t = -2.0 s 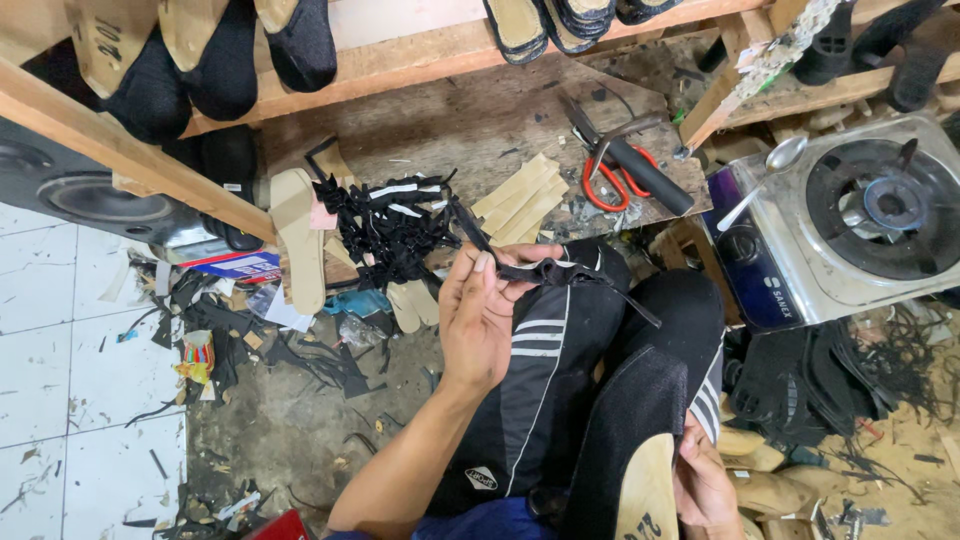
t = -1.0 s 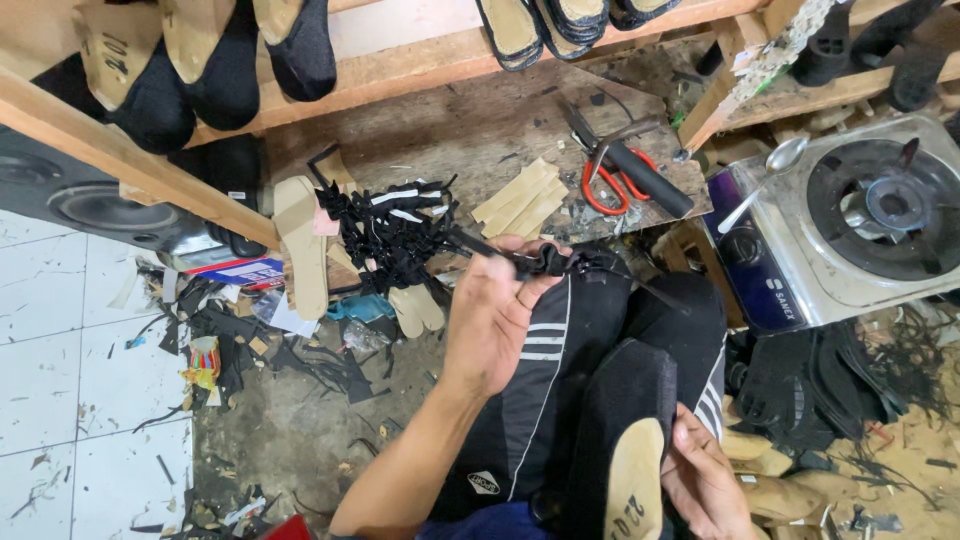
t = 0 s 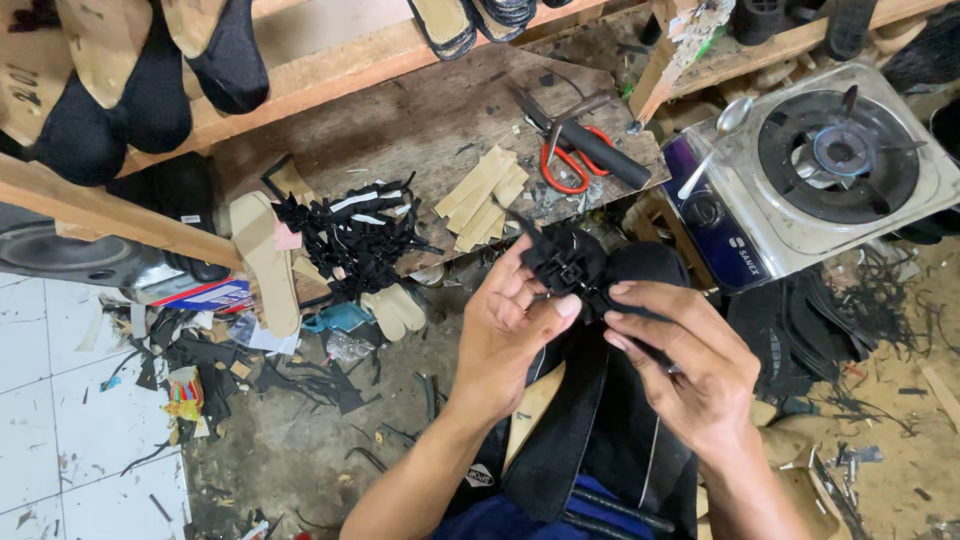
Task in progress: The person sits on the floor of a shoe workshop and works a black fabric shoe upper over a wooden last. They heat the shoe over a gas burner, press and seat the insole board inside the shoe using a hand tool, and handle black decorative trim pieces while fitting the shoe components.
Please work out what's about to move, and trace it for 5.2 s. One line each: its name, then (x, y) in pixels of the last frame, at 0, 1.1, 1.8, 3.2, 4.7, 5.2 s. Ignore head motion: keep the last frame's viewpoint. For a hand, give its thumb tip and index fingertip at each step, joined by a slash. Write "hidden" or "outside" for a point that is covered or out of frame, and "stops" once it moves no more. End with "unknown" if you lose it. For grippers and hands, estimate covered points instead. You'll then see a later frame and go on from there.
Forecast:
black ruffled trim with buckle: (573, 273) (605, 296) (625, 292) (562, 284) (566, 292) (572, 298)
left hand: (572, 310)/(546, 235) (580, 319)/(584, 310) (583, 316)/(582, 304) (566, 294)/(557, 258) (562, 309)/(549, 231) (573, 319)/(557, 241)
right hand: (616, 336)/(622, 313) (625, 322)/(633, 307) (613, 334)/(620, 321) (618, 326)/(620, 324) (618, 337)/(638, 331) (620, 337)/(633, 316)

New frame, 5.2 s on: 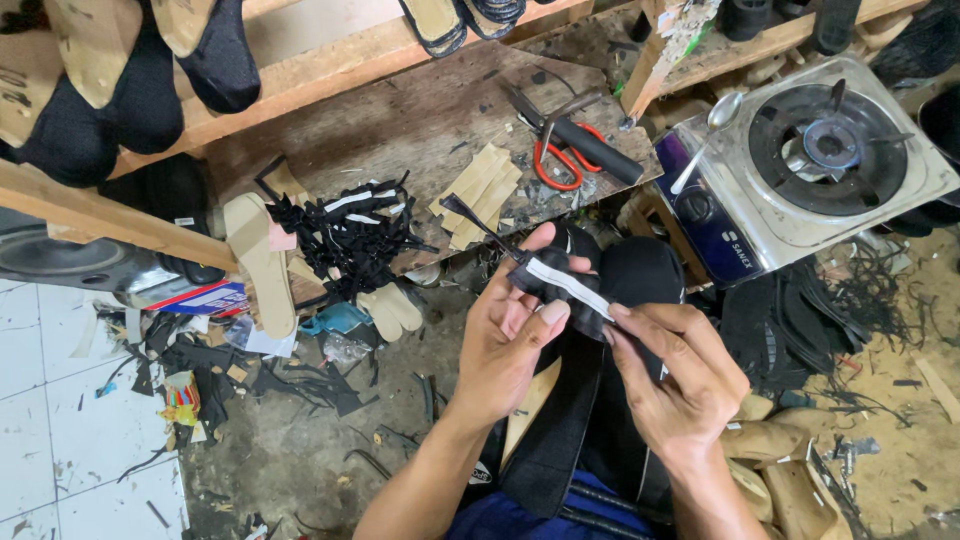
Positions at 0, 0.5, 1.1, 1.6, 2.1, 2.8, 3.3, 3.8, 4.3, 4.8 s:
black ruffled trim with buckle: (564, 289) (564, 290) (563, 300) (578, 306) (572, 304) (569, 308) (565, 308) (557, 307) (564, 318) (576, 314)
left hand: (565, 310)/(548, 233) (567, 310)/(551, 243) (561, 306)/(557, 275) (513, 279)/(547, 284) (513, 274)/(546, 276) (500, 273)/(529, 279) (496, 276)/(519, 284) (491, 274)/(510, 279) (502, 277)/(527, 280) (521, 278)/(548, 291)
right hand: (612, 328)/(624, 306) (617, 333)/(616, 317) (612, 343)/(603, 318) (633, 319)/(620, 326) (630, 323)/(621, 331) (628, 328)/(610, 330) (623, 331)/(610, 329) (617, 332)/(606, 326) (604, 351)/(594, 340) (614, 343)/(592, 325)

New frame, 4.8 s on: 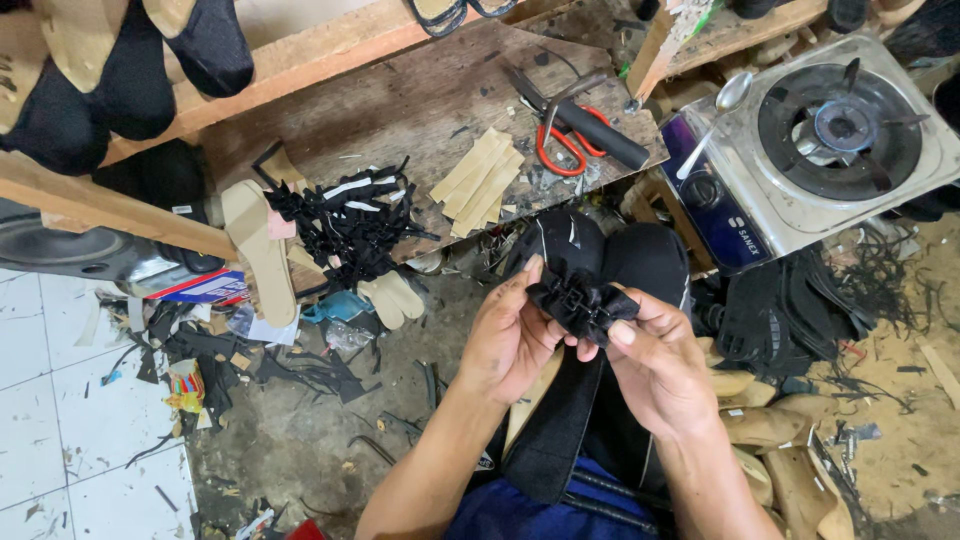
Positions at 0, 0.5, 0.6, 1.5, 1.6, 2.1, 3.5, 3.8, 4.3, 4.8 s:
black ruffled trim with buckle: (581, 301) (573, 286) (572, 285) (571, 303) (572, 303) (577, 304) (489, 247) (450, 234) hidden hidden
black shoe upper on wooden last: (549, 413) (549, 413) (549, 413) (549, 413) (549, 413) (549, 413) (549, 413) (549, 413) (549, 413) (565, 385)
left hand: (525, 265)/(552, 278) (509, 273)/(538, 266) (545, 287)/(546, 265) (518, 283)/(527, 280) (521, 283)/(530, 276) (510, 274)/(531, 284) (435, 239)/(448, 233) (384, 199)/(396, 197) (509, 294)/(503, 277) (545, 348)/(556, 345)
right hand: (619, 331)/(597, 312) (609, 321)/(603, 316) (608, 320)/(601, 313) (620, 320)/(614, 311) (621, 318)/(617, 310) (625, 311)/(615, 312) (651, 289)/(645, 291) (651, 301)/(646, 302) (627, 341)/(653, 313) (616, 405)/(608, 362)

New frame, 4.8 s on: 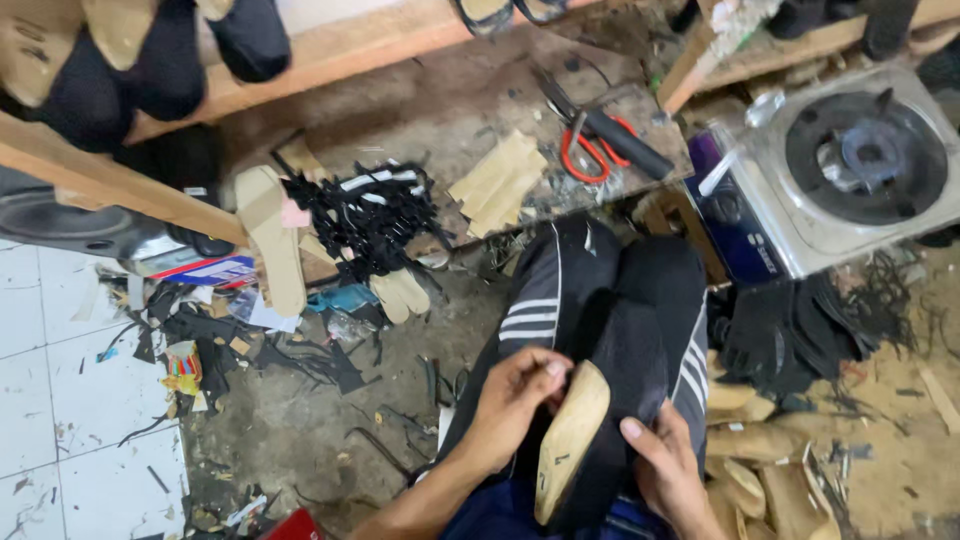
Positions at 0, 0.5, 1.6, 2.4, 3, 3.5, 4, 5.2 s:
black shoe upper on wooden last: (600, 413) (606, 472) outside hidden hidden (643, 450) (650, 493) (673, 530)
left hand: (567, 364)/(576, 362) (567, 398)/(571, 369) (566, 306)/(590, 303) (648, 349)/(691, 251) (547, 337)/(565, 315) (578, 418)/(588, 353) (564, 423)/(565, 410) (572, 400)/(557, 406)
right hand: (631, 425)/(623, 380) (634, 438)/(616, 404) (596, 494)/(668, 524) (619, 343)/(685, 257) (635, 350)/(686, 292) (683, 422)/(690, 371) (661, 444)/(672, 441) (662, 436)/(666, 426)

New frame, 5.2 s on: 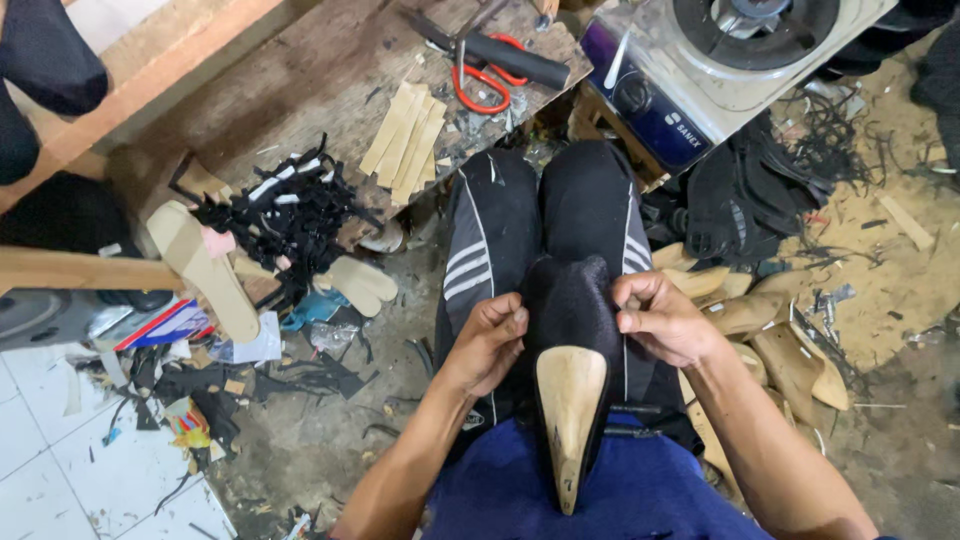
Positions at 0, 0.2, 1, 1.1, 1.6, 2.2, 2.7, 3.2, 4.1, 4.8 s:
black shoe upper on wooden last: (570, 372) (566, 377) (550, 329) (537, 246) (561, 182) (540, 190) (548, 174) (553, 171) (537, 165) (546, 187)
metal lasting pincers: (622, 420) (622, 420) (622, 420) (622, 420) (565, 399) (630, 221) (623, 206) (650, 191) (644, 233) (536, 276)
left hand: (527, 313)/(515, 323) (521, 317)/(511, 323) (518, 297)/(543, 275) (517, 269)/(506, 261) (608, 202)/(601, 175) (571, 204)/(588, 155) (583, 195)/(597, 138) (612, 174)/(619, 132) (495, 178)/(465, 144) (487, 252)/(482, 213)
right hand: (619, 318)/(622, 308) (618, 326)/(623, 315) (586, 301)/(572, 268) (580, 348)/(573, 316) (553, 413)/(562, 393) (615, 256)/(613, 234) (603, 231)/(620, 218) (623, 209)/(643, 198) (609, 238)/(615, 250) (531, 299)/(541, 280)

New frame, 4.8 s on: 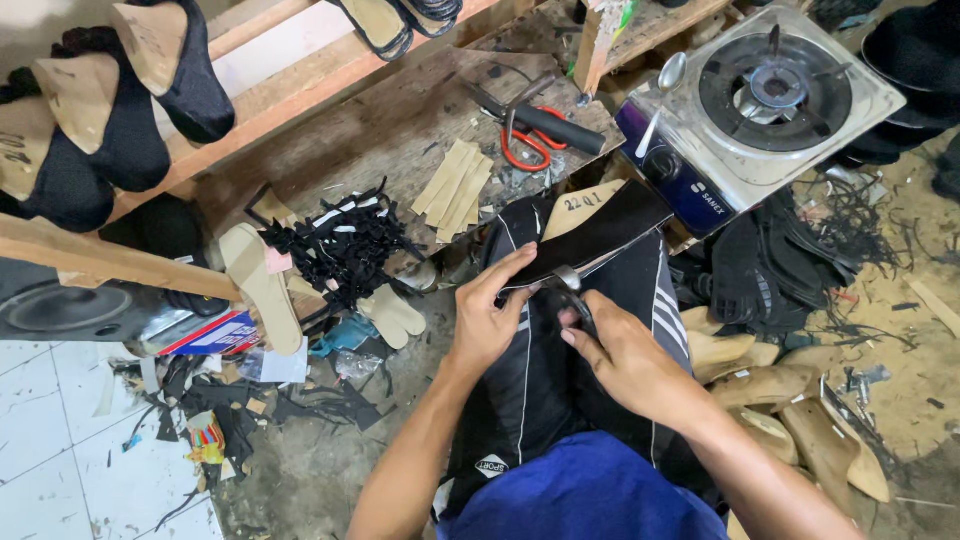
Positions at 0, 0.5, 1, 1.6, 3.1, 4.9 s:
black shoe upper on wooden last: (588, 233) (584, 222) (589, 230) (584, 228) (725, 176) (668, 189)
metal lasting pincers: (578, 307) (556, 284) (573, 282) (547, 335) (576, 405) (561, 425)
left hand: (529, 288)/(529, 251) (519, 271)/(531, 224) (536, 251)/(531, 221) (531, 276)/(528, 227) (573, 418)/(588, 395) outside/(650, 532)
right hand: (567, 333)/(578, 317) (550, 302)/(567, 295) (564, 296)/(584, 292) (544, 342)/(555, 330) (751, 211)/(748, 191) (674, 280)/(719, 221)

